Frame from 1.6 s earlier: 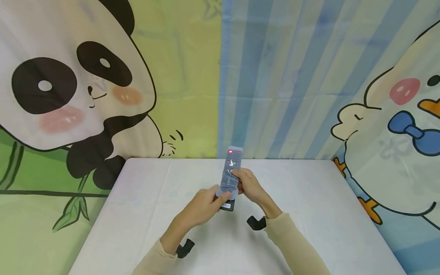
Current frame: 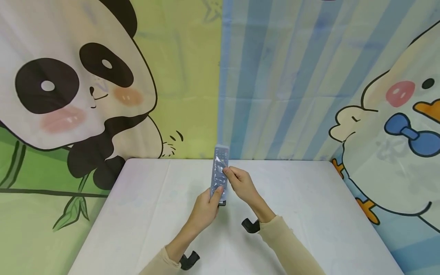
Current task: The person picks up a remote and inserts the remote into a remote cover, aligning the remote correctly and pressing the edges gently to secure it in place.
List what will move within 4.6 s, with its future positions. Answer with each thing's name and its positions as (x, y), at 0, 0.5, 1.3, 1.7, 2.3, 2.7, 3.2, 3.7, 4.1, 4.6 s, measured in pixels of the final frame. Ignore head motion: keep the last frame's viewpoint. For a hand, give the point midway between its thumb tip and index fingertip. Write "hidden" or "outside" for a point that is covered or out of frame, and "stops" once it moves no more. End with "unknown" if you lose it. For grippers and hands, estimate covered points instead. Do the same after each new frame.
black remote control: (221, 178) (224, 177) (231, 180) (229, 179) (224, 181) (219, 181) (216, 179) (223, 183) stops
translucent silicone remote cover: (221, 173) (224, 173) (231, 176) (229, 176) (224, 179) (219, 178) (216, 177) (223, 180) (223, 184) (216, 184)
left hand: (221, 194) (224, 194) (231, 199) (230, 200) (222, 190) (222, 191) (220, 188) (218, 185) (220, 191) (218, 190)
right hand: (227, 177) (226, 179) (228, 176) (226, 172) (223, 178) (222, 181) (223, 183) (222, 177) (220, 180) (224, 190)

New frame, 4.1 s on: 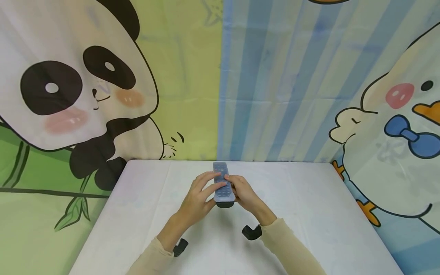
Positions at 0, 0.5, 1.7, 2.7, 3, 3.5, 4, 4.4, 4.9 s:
black remote control: (223, 187) (222, 185) (217, 198) (214, 201) (214, 202) (214, 202) (217, 207) (214, 207) (213, 201)
translucent silicone remote cover: (223, 185) (217, 184) (217, 204) (214, 205) (214, 206) (213, 206) (217, 212) (213, 211) (212, 203)
left hand: (221, 191) (219, 190) (218, 190) (216, 196) (217, 197) (219, 194) (221, 208) (218, 207) (216, 202)
right hand: (220, 180) (225, 191) (218, 188) (223, 196) (225, 188) (224, 190) (226, 207) (226, 202) (234, 185)

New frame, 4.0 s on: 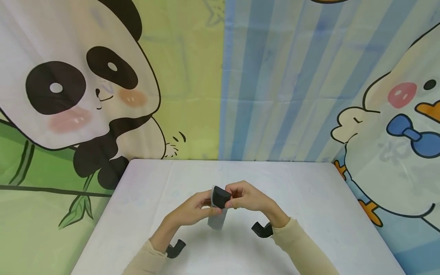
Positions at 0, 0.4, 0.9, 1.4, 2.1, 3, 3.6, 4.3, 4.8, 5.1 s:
black remote control: (219, 205) (216, 205) (215, 200) (218, 187) (227, 200) (234, 213) (231, 217) (233, 210) (226, 204) (219, 199)
translucent silicone remote cover: (218, 211) (214, 210) (213, 202) (218, 189) (227, 202) (234, 216) (231, 220) (234, 211) (226, 204) (219, 199)
left hand: (222, 207) (219, 205) (218, 201) (222, 188) (229, 196) (224, 204) (215, 205) (209, 190) (215, 189) (222, 197)
right hand: (227, 206) (227, 201) (235, 184) (227, 182) (225, 184) (227, 193) (228, 194) (225, 193) (223, 185) (220, 181)

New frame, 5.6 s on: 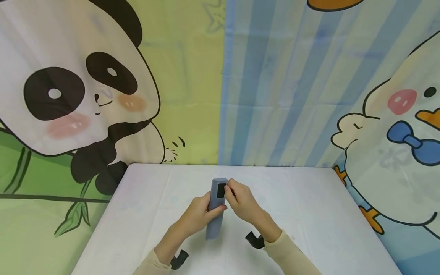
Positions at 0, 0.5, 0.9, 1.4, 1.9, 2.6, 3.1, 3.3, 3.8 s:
black remote control: (217, 208) (220, 212) (223, 208) (226, 199) (224, 203) (223, 201) (227, 201) stops
translucent silicone remote cover: (217, 208) (220, 212) (223, 208) (226, 199) (224, 203) (223, 201) (227, 201) stops
right hand: (226, 193) (227, 188) (227, 190) (230, 190) (226, 211) (231, 220) (231, 200) stops

